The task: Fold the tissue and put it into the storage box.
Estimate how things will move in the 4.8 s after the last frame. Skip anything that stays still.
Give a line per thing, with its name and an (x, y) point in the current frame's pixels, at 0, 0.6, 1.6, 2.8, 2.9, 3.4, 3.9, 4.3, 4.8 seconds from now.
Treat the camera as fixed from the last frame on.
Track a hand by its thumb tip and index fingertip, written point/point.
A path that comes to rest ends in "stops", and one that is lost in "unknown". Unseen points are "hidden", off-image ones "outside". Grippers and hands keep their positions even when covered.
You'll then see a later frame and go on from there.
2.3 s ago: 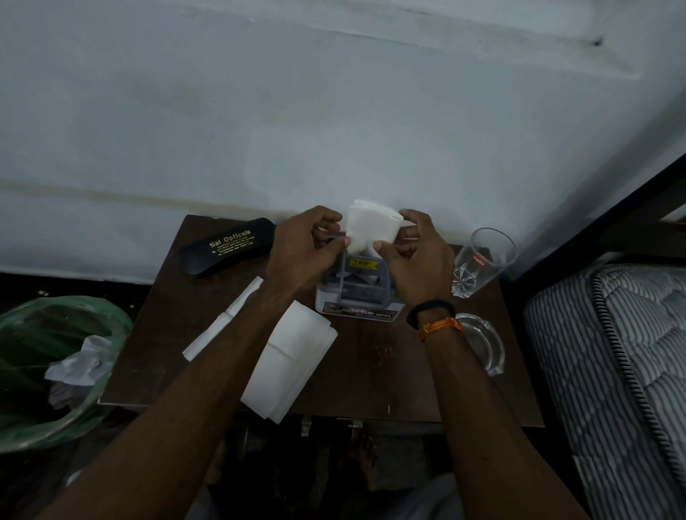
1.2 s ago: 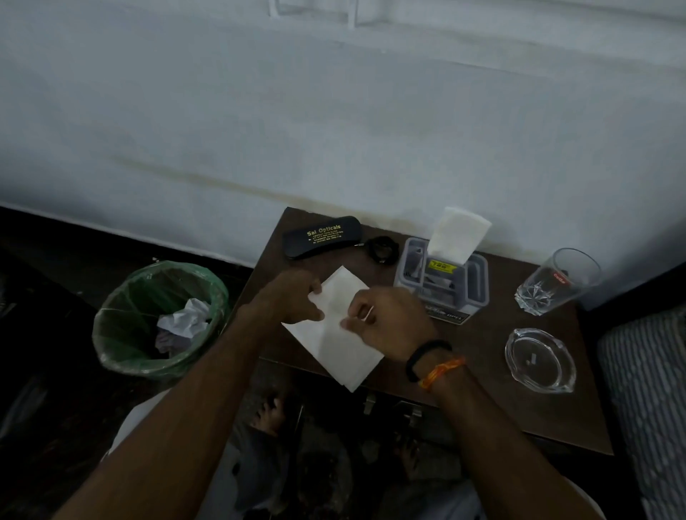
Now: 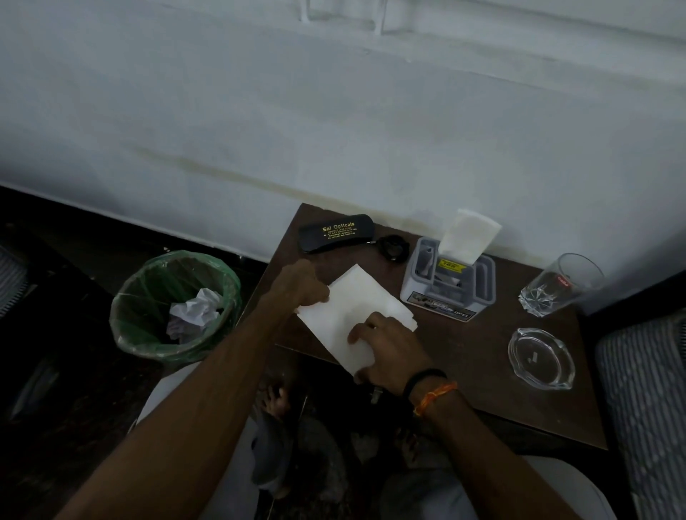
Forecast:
stack of white tissues: (354, 318) (357, 318) (370, 326) (366, 292) (371, 296) (376, 271) (377, 279) (373, 287) (378, 293)
left hand: (328, 296)/(313, 292) (313, 250)/(305, 277) (362, 309)/(340, 284) (357, 274)/(360, 264) (360, 287)/(364, 271) (372, 267)/(369, 250) (367, 285)/(357, 265) (358, 312)/(338, 286) (358, 302)/(346, 267)
right hand: (356, 375)/(352, 335) (368, 328)/(374, 335) (386, 333)/(413, 327) (384, 294)/(386, 275) (381, 302)/(386, 275) (381, 288)/(397, 269) (377, 297)/(397, 276) (370, 321)/(388, 298) (389, 282)/(389, 275)

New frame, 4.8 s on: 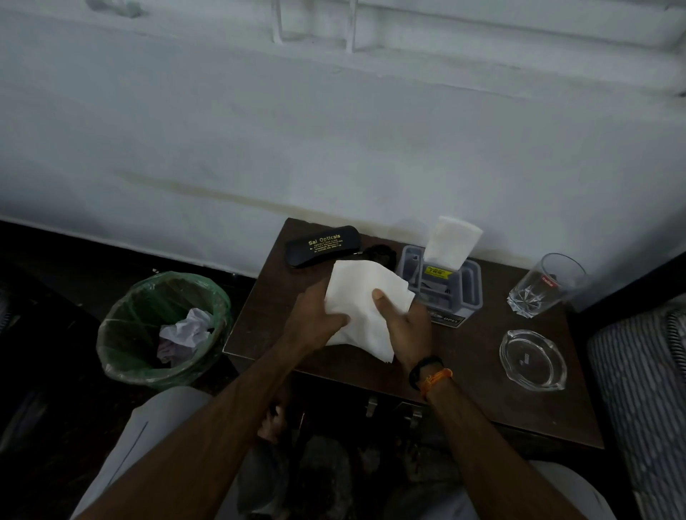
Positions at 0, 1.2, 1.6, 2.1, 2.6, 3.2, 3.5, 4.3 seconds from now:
stack of white tissues: (366, 305) (373, 300) (376, 299) (375, 299) (375, 302) (378, 298) (374, 296) (378, 290)
left hand: (346, 315)/(333, 279) (355, 314)/(343, 293) (361, 317)/(346, 293) (353, 318)/(346, 299) (362, 312)/(352, 287) (361, 309)/(349, 288) (361, 291)/(354, 277) (385, 256)/(378, 250)
right hand: (375, 292)/(376, 285) (370, 333)/(386, 317) (362, 324)/(385, 307) (376, 323)/(386, 305) (382, 311)/(390, 292) (372, 318)/(390, 296) (373, 302)/(384, 284) (377, 271)/(373, 257)

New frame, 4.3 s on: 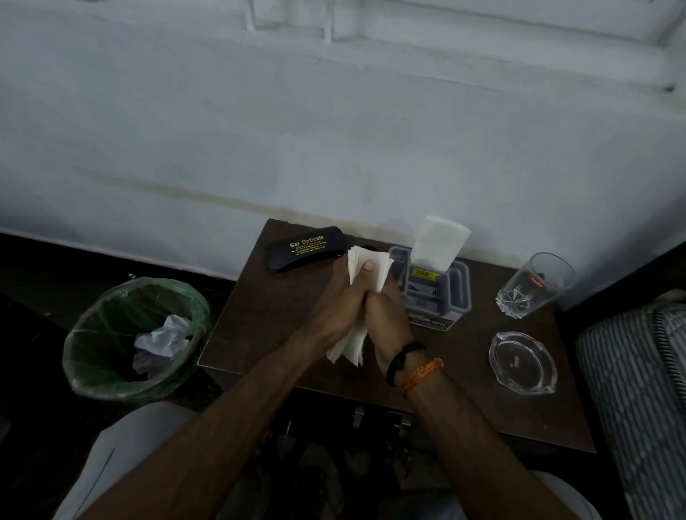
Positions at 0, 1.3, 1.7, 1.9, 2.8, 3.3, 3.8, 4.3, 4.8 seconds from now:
stack of white tissues: (362, 295) (354, 281) (350, 278) (339, 275) (353, 278) (366, 279) (435, 245) (444, 241) (445, 244)
left hand: (369, 260)/(362, 252) (396, 259)/(341, 232) (394, 260)/(348, 232) (359, 250)/(377, 263) (367, 243)/(379, 242) (384, 247)/(388, 247) (421, 254)/(413, 255) (425, 264)/(412, 265) (427, 271)/(403, 269)
right hand: (360, 275)/(357, 260) (372, 292)/(363, 305) (355, 296)/(341, 297) (346, 286)/(338, 270) (336, 312)/(344, 282) (376, 292)/(371, 277) (438, 258)/(441, 247) (441, 276)/(450, 268) (433, 282)/(448, 266)

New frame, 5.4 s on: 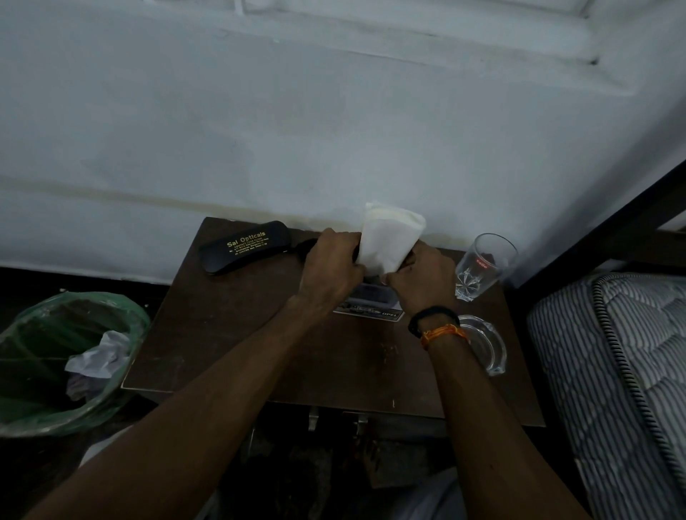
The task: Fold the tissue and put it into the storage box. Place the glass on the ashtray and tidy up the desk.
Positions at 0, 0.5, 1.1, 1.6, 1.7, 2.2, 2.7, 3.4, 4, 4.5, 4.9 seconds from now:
stack of white tissues: (387, 241) (383, 247) (381, 253) (379, 255) (379, 255) (380, 254) (383, 247) stops
gray plastic storage box: (370, 296) (370, 296) (370, 296) (370, 296) (370, 296) (370, 296) (370, 285) (380, 279) stops
left hand: (358, 266)/(354, 263) (363, 266)/(350, 259) (368, 263)/(355, 255) (371, 262)/(356, 252) (369, 262)/(356, 255) (368, 256)/(358, 248) (352, 291)/(317, 268) (353, 280)/(335, 274) (354, 336)/(328, 306) stops
right hand: (385, 271)/(395, 258) (389, 267)/(394, 254) (385, 263)/(402, 245) (385, 263)/(402, 245) (385, 263)/(400, 246) (384, 264)/(401, 245) (391, 290)/(424, 285) (397, 282)/(418, 287) (444, 297)/(453, 295) (458, 277)/(523, 282) (454, 255)/(506, 254)

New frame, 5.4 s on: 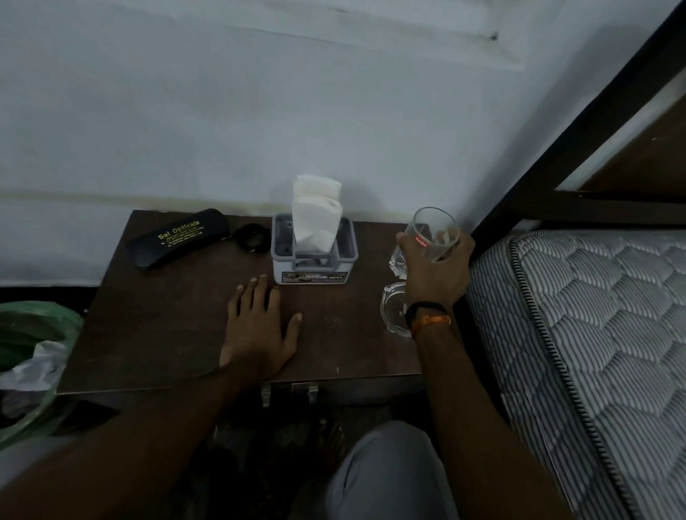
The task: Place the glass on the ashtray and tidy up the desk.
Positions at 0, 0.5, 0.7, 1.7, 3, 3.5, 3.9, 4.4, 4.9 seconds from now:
gray plastic storage box: (313, 253) (313, 253) (313, 253) (313, 253) (313, 253) (313, 253) (313, 253) (317, 249) (325, 237)
clear drinking glass: (424, 241) (426, 279) (422, 285) (417, 288) (403, 223) stops
clear glass ashtray: (399, 309) (399, 309) (399, 309) (409, 305) (394, 242) stops
left hand: (298, 315)/(275, 292) (298, 315)/(273, 292) (298, 314)/(274, 292) (302, 322)/(294, 314) (316, 327)/(314, 299) (315, 327)/(308, 302) (295, 313)/(289, 308) (301, 293)/(286, 260) (306, 280)/(298, 243)
right hand: (402, 233)/(448, 229) (401, 274)/(450, 267) (397, 280)/(447, 271) (382, 312)/(435, 288) (375, 247)/(406, 230) (377, 273)/(403, 261) (330, 288)/(364, 275) (327, 283)/(348, 262) (331, 272)/(358, 249)

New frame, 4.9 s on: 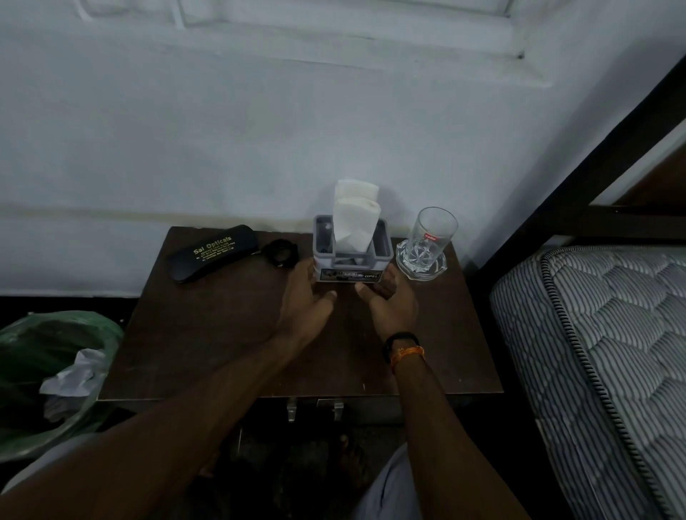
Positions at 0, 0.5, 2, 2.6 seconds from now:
left hand: (334, 295)/(326, 259) (297, 291)/(294, 267) (190, 269)/(207, 235) (190, 267)/(207, 233)
right hand: (357, 288)/(385, 265) (360, 289)/(366, 283) (285, 270)/(280, 247) (280, 266)/(276, 242)

